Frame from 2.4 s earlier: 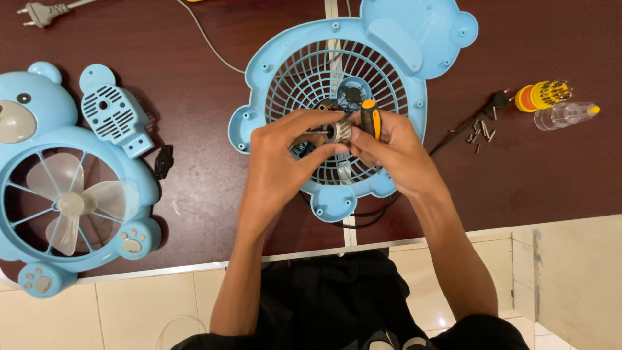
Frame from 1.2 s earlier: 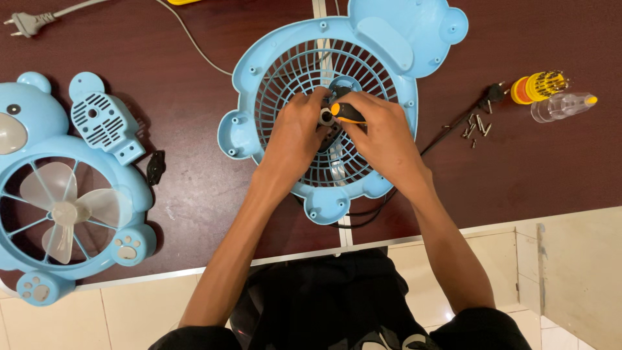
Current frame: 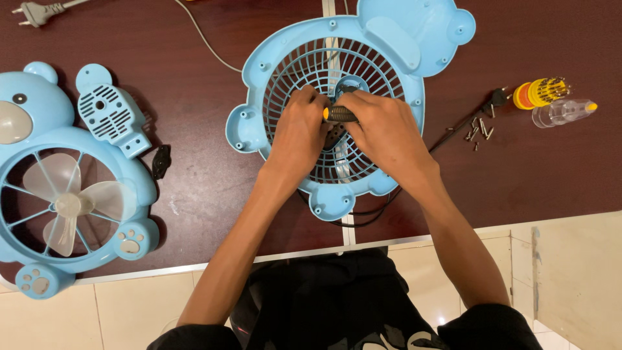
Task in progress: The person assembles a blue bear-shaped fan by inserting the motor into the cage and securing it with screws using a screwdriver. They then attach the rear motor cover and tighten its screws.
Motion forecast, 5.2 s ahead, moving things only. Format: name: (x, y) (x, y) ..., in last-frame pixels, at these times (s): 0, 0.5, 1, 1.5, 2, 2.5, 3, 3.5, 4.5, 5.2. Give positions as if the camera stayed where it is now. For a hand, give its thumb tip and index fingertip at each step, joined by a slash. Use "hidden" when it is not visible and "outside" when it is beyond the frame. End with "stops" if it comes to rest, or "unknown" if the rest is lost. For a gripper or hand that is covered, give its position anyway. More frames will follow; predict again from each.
black and orange screwdriver: (339, 114) (340, 112) (339, 112) (269, 116) (188, 156) (204, 126) (330, 102) (352, 106) (351, 106) (358, 100)
small black motor bracket: (161, 161) (161, 161) (161, 161) (165, 155) (168, 149) (182, 124) (299, 90) (328, 104) (327, 106) (331, 114)
left hand: (329, 124)/(328, 110) (326, 127)/(326, 109) (319, 126)/(315, 101) (209, 132)/(195, 109) (176, 160)/(167, 146) (191, 136)/(178, 120) (305, 105)/(291, 87) (327, 115)/(319, 89) (325, 118)/(317, 93) (320, 116)/(318, 93)
right hand: (346, 122)/(342, 112) (345, 120)/(339, 109) (333, 119)/(334, 108) (262, 128)/(261, 115) (192, 163)/(184, 151) (194, 137)/(191, 112) (312, 113)/(310, 80) (346, 120)/(338, 93) (339, 122)/(336, 100) (347, 113)/(345, 90)

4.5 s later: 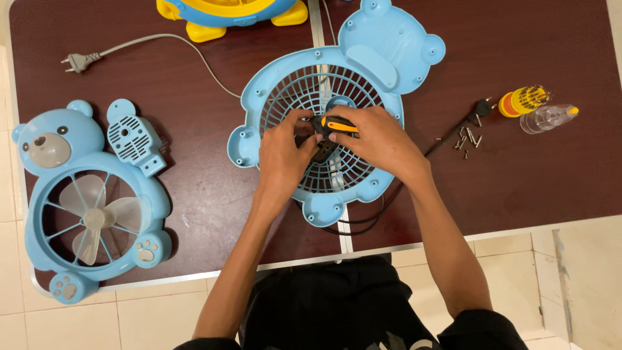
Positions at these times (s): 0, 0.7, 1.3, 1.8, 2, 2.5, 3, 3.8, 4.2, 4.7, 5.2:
black and orange screwdriver: (339, 124) (345, 118) (435, 111) (495, 128) (500, 128) (486, 128) (484, 125) (414, 122) (360, 129) (346, 139) (341, 140)
small black motor bracket: (319, 125) (323, 133) (329, 128) (329, 128) (329, 128) (329, 128) (329, 128) (329, 128) (329, 128) (326, 138) (325, 137)
small metal screw: hidden hidden hidden hidden hidden hidden hidden (394, 115) (339, 123) hidden hidden
left hand: (319, 136)/(310, 115) (314, 135)/(310, 115) (402, 125)/(405, 108) (462, 135)/(468, 119) (465, 135)/(474, 118) (463, 125)/(472, 116) (461, 135)/(470, 121) (392, 119)/(392, 115) (336, 128)/(336, 119) (327, 149)/(330, 127) (324, 146)/(332, 128)
right hand: (330, 139)/(326, 120) (336, 131)/(334, 111) (416, 116)/(427, 101) (482, 127)/(489, 129) (486, 127)/(498, 128) (480, 135)/(490, 130) (483, 133)/(494, 131) (396, 126)/(406, 117) (352, 137)/(358, 125) (351, 153)/(350, 137) (349, 150)/(344, 137)

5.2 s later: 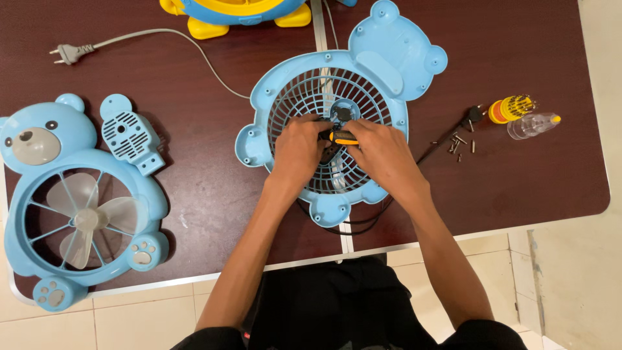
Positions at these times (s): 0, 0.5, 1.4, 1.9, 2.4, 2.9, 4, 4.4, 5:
black and orange screwdriver: (343, 137) (341, 138) (346, 136) (345, 135) (371, 111) (357, 119) (358, 130) (350, 138) (344, 133)
right hand: (350, 147)/(347, 134) (336, 146)/(344, 137) (339, 143)/(350, 136) (347, 144)/(350, 135) (360, 115)/(358, 109) (346, 121)/(350, 112) (346, 146)/(361, 125) (348, 157)/(366, 134) (341, 145)/(348, 116)

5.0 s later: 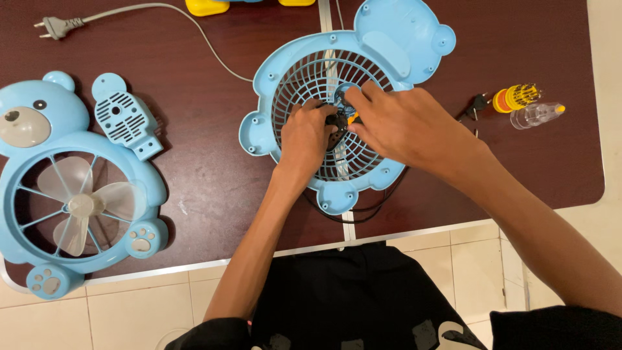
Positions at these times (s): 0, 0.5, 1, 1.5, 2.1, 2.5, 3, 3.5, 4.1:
right hand: (351, 130)/(360, 99) (357, 133)/(362, 109) (360, 128)/(358, 107) (367, 125)/(359, 104) (352, 135)/(370, 109) (358, 135)/(367, 117) (358, 133)/(364, 112) (357, 137)/(361, 111) (351, 135)/(367, 117)

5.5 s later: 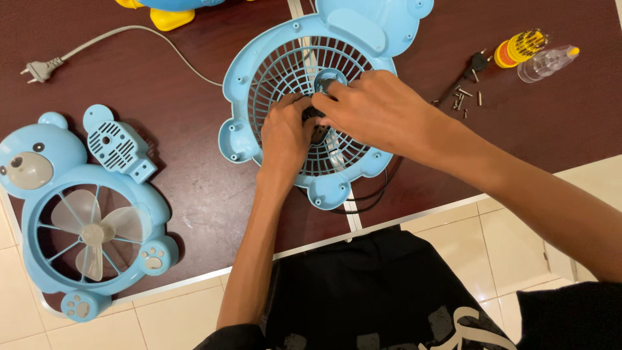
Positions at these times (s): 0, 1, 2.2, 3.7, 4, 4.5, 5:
right hand: (324, 126)/(333, 101) (328, 126)/(343, 100) (328, 122)/(350, 102) (347, 124)/(329, 106) (325, 123)/(351, 108) (343, 113)/(330, 104) (331, 125)/(331, 96)

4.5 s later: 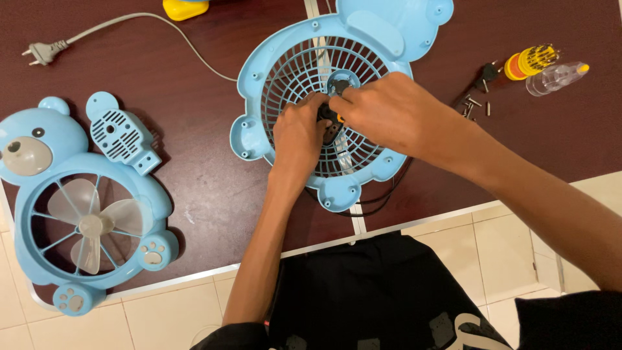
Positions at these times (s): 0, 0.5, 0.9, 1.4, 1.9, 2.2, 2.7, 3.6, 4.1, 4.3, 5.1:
black and orange screwdriver: (341, 118) (346, 115) (344, 117) (340, 119) (350, 112) (348, 115) (346, 113) (348, 116) (341, 117) (345, 116) (359, 113)
right hand: (360, 113)/(348, 104) (348, 125)/(351, 96) (349, 125)/(355, 106) (348, 127)/(345, 103) (355, 122)/(364, 94) (360, 124)/(359, 106) (350, 122)/(355, 97) (367, 118)/(357, 107) (361, 121)/(348, 105) (364, 125)/(351, 112) (362, 123)/(360, 102)

